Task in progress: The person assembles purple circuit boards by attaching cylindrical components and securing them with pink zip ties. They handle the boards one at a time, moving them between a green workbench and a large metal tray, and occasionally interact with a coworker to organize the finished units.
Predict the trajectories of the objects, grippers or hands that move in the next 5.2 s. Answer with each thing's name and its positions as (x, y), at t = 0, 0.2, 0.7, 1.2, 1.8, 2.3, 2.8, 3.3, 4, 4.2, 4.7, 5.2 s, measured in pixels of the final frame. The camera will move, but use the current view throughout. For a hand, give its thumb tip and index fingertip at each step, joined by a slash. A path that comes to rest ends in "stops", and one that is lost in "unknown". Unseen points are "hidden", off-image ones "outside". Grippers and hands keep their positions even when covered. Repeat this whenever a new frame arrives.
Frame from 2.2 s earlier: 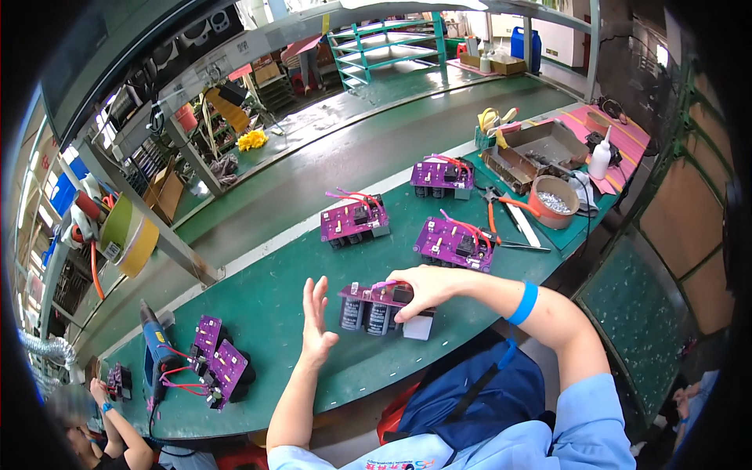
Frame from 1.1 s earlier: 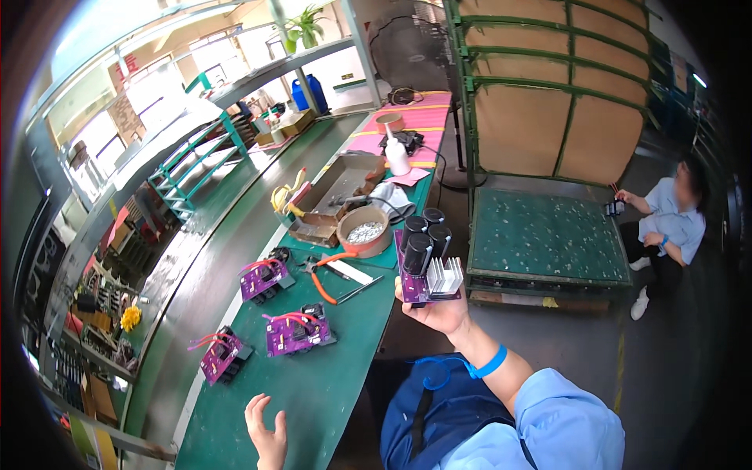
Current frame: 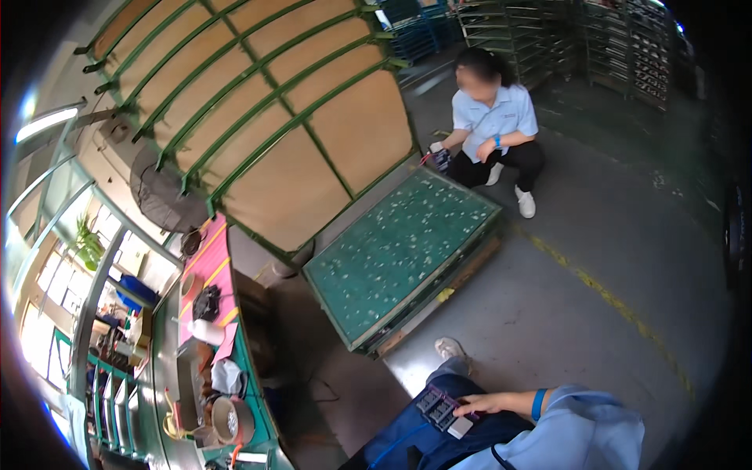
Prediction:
purple circuit board with capacitors: (447, 411) (452, 413) (497, 375) (447, 291) (367, 272) (369, 273) (364, 266) (365, 276) (366, 278) (366, 279) (354, 270) (345, 260)
purple circuit board with capacitors: outside (320, 453) (373, 378) (374, 307) (349, 282) (347, 278) (345, 273) (349, 283) (349, 285) (348, 286) (336, 275) (328, 270)
left hand: outside outside (364, 399)/(373, 350) (379, 324)/(384, 295) (349, 291)/(360, 279) (364, 284)/(345, 280) (377, 280)/(357, 264) (372, 294)/(359, 276) (375, 294)/(360, 278) (372, 296)/(360, 280) (355, 291)/(345, 271) (352, 276)/(339, 260)
right hand: (453, 414)/(448, 410) (458, 416)/(453, 408) (502, 394)/(494, 385) (447, 292)/(453, 287) (371, 283)/(376, 261) (374, 284)/(384, 267) (403, 287)/(403, 268) (415, 295)/(416, 279) unknown

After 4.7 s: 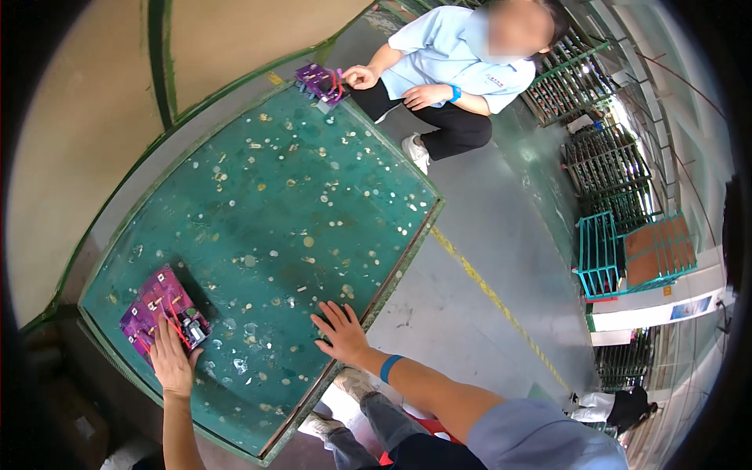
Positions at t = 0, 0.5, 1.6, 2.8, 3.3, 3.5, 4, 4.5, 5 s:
purple circuit board with capacitors: (176, 305) (151, 282) (115, 283) stops
purple circuit board with capacitors: (150, 333) (133, 319) (100, 316) (98, 317) (101, 312) stops
left hand: (195, 351)/(165, 319) (178, 321)/(143, 292) (136, 316)/(104, 289) (124, 344)/(100, 314) (129, 339)/(102, 310) (141, 330)/(103, 297) (132, 322)/(106, 288) (133, 329)/(106, 288) (276, 415)/(260, 411)

